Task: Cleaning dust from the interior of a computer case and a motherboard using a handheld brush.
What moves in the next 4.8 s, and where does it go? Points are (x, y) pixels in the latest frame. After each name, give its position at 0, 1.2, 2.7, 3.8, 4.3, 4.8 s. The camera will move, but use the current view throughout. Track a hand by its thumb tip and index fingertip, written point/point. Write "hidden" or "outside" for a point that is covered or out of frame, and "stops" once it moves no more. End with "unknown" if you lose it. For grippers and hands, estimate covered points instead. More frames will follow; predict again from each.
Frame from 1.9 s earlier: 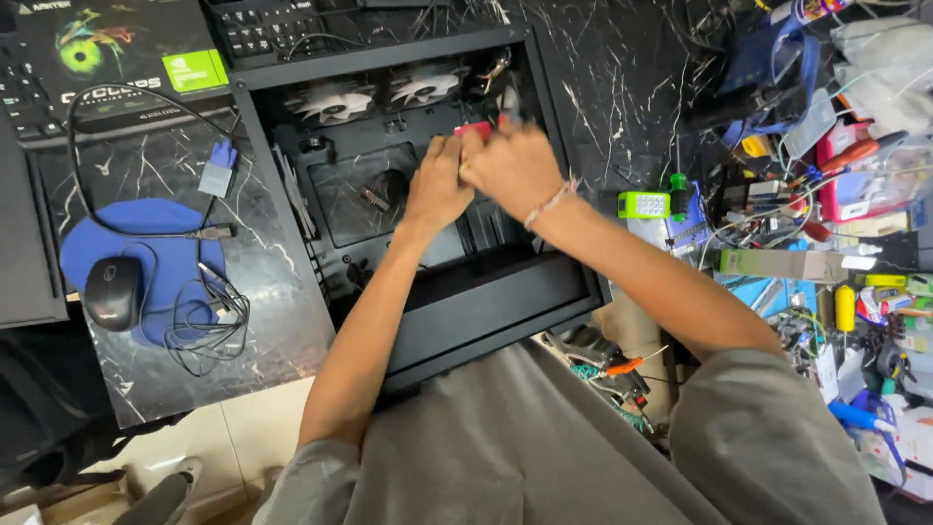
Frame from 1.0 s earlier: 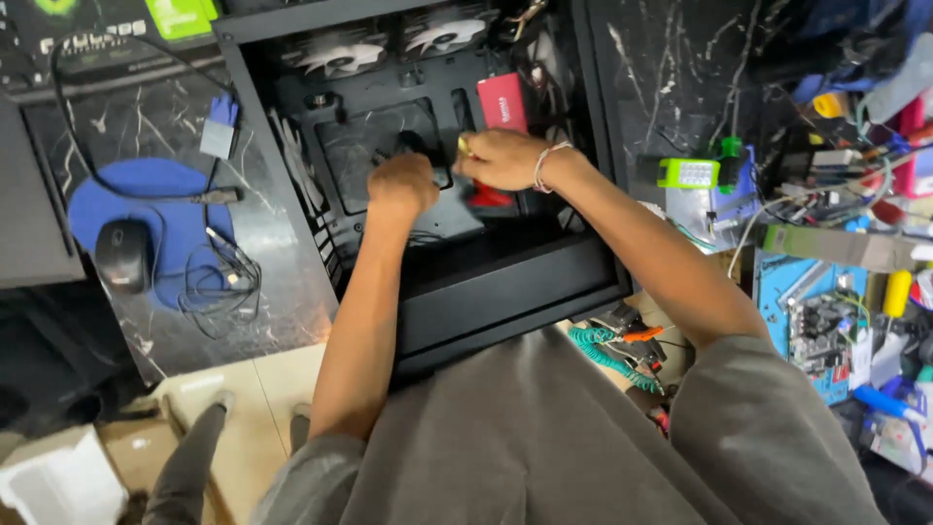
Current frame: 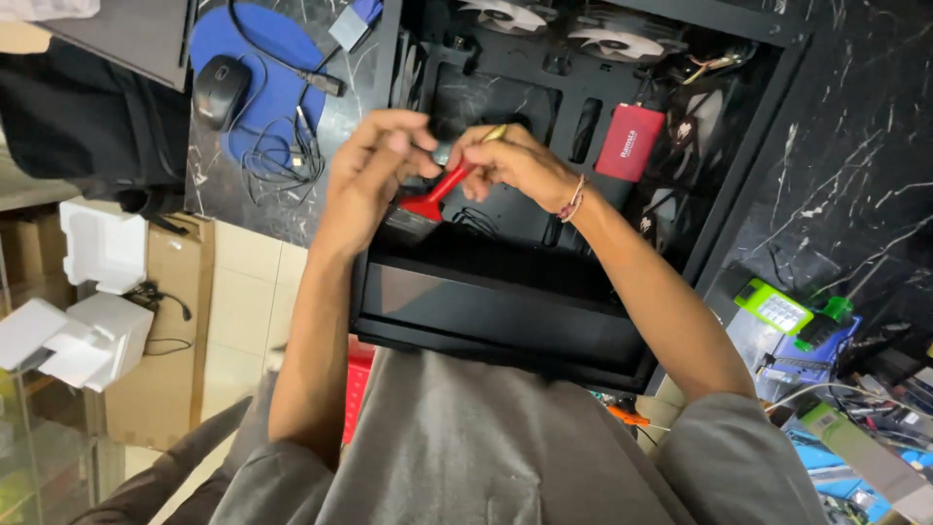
red-handled brush with yellow tip: (445, 185) (453, 185) (606, 128) (568, 247) (643, 151) (599, 251)
left hand: (407, 140)/(426, 123) (363, 143)/(407, 130) (540, 176)/(526, 163) (535, 197)/(525, 196) (533, 207)/(529, 203) (532, 205)/(526, 201)
right hand: (466, 158)/(453, 173) (488, 185)/(472, 191) (608, 167)/(595, 154) (578, 255)/(577, 254) (613, 180)/(628, 164) (573, 226)/(590, 234)

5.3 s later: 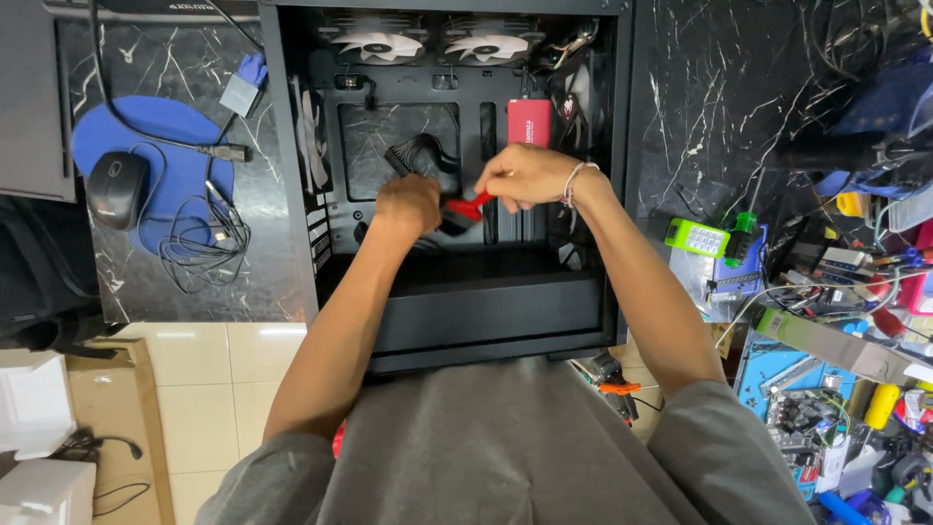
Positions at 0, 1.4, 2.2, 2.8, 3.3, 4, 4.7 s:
red-handled brush with yellow tip: (474, 206) (513, 163) (506, 144) (485, 124) (440, 109) (445, 104) (440, 85)
left hand: (427, 212)/(424, 203) (439, 211)/(431, 208) (449, 212)/(440, 190) (451, 212)/(443, 193) (450, 212)/(442, 190) (450, 208)/(442, 177) (409, 197)/(406, 166)
right hand: (490, 195)/(490, 205) (521, 172)/(514, 176) (512, 158)/(502, 153) (495, 133)/(494, 147) (446, 145)/(435, 125) (453, 133)/(444, 141) (433, 127)/(425, 118)

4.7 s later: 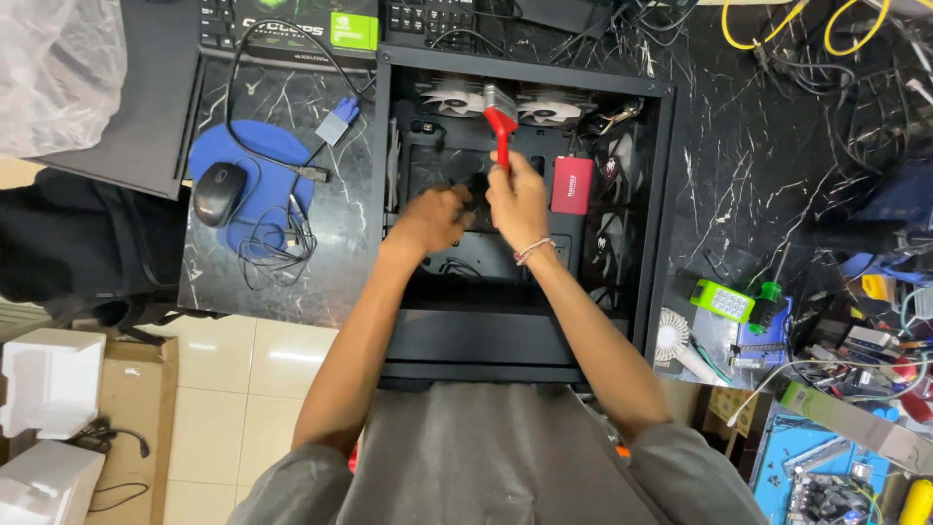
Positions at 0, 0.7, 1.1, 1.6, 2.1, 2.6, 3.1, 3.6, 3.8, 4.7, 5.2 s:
red-handled brush with yellow tip: (503, 137) (576, 153) (550, 169) (515, 235) (520, 232) (577, 206) (587, 165) (562, 186) (557, 181) (526, 222) (530, 222)
left hand: (462, 226)/(461, 201) (473, 229)/(470, 214) (470, 234)/(466, 221) (483, 253)/(510, 204) (521, 275)/(550, 239) (565, 225)/(584, 206) (536, 232)/(546, 189) (515, 249)/(499, 234) (518, 247)/(500, 231) (515, 257)/(497, 237) (514, 266)/(494, 243)
right hand: (493, 169)/(486, 162) (560, 177)/(562, 169) (538, 200)/(534, 201) (504, 251)/(502, 273) (529, 255)/(524, 268) (573, 248)/(573, 206) (584, 177)/(584, 166) (524, 203)/(520, 190) (520, 200)/(511, 191) (523, 238)/(520, 230) (525, 242)/(523, 237)

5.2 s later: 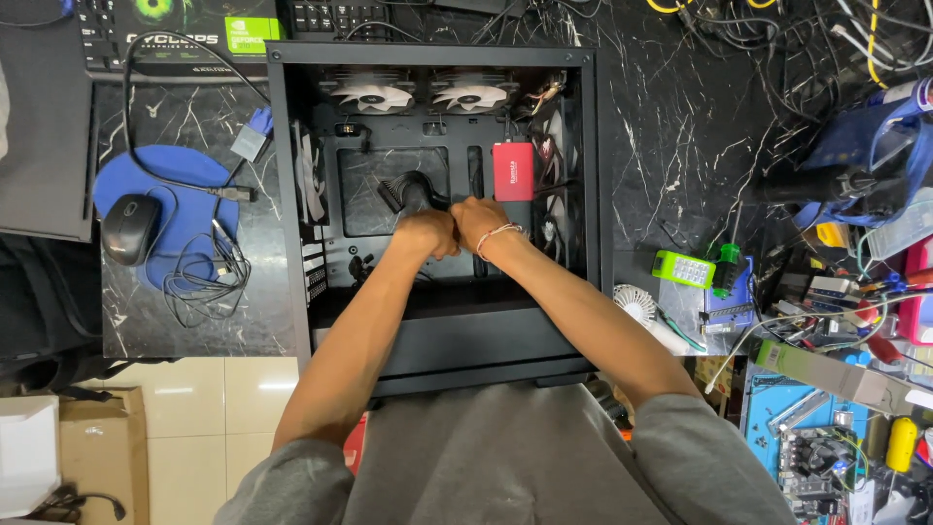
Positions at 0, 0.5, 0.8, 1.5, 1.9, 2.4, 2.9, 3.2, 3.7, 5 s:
red-handled brush with yellow tip: (470, 211) (474, 210) (476, 210) (485, 227) (491, 225) (508, 220) (507, 221) (508, 220) (507, 227) (515, 175)
left hand: (461, 260)/(439, 239) (458, 258)/(442, 248) (457, 255)/(440, 239) (463, 250)/(454, 231) (464, 245)/(462, 230) (469, 237)/(464, 236) (481, 241)/(465, 225) (435, 238)/(425, 228) (430, 239)/(429, 242) (464, 156)/(462, 131)
right hand: (467, 233)/(466, 228) (465, 241)/(468, 229) (464, 225)/(471, 220) (464, 184)/(480, 181) (466, 190)/(480, 192) (491, 187)/(496, 200) (486, 188)/(495, 195) (486, 188)/(497, 192) (483, 193)/(495, 194) (505, 130)/(512, 143)

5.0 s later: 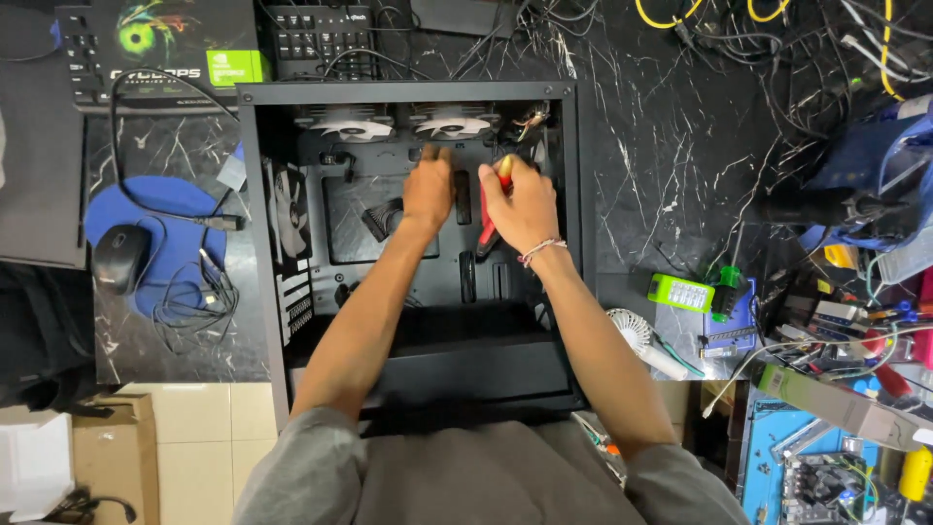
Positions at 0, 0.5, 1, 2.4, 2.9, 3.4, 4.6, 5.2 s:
red-handled brush with yellow tip: (493, 216) (480, 220) (433, 170) (445, 169) (449, 169) (441, 171) (445, 172) (414, 162)
left hand: (449, 187)/(447, 161) (413, 177)/(415, 170) (395, 169)/(391, 168) (400, 202)/(384, 156) (410, 181)/(400, 176) (409, 170)/(405, 172) (406, 199)/(382, 162) (390, 230)/(364, 194)
right hand: (480, 173)/(490, 183) (462, 177)/(473, 184) (422, 151)/(426, 156) (431, 143)/(434, 148) (439, 141)/(442, 144) (428, 144)/(433, 148) (430, 145)/(436, 149) (412, 148)/(417, 155)

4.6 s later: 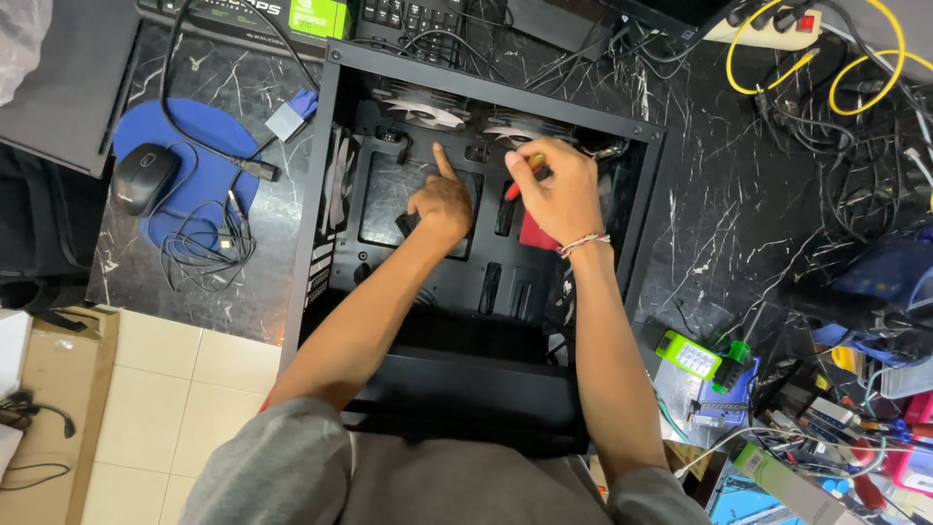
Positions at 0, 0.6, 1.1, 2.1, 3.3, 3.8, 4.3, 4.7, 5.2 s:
red-handled brush with yellow tip: (518, 185) (493, 168) (439, 184) (393, 195) (374, 262) (405, 262) (393, 311) (446, 296) (498, 295)
left hand: (449, 193)/(436, 149) (423, 219)/(406, 175) (381, 155)/(375, 165) (419, 247)/(413, 242) (311, 255)/(352, 240) (346, 290)/(380, 280) (342, 300)/(376, 282) (370, 305)/(394, 293) (448, 292)/(449, 276)
right hand: (511, 155)/(515, 160) (496, 155)/(498, 162) (450, 174)/(449, 177) (414, 196)/(408, 176) (391, 273)/(376, 264) (410, 275)/(397, 258) (401, 303)/(394, 298) (452, 284)/(449, 284) (497, 271)/(494, 269)

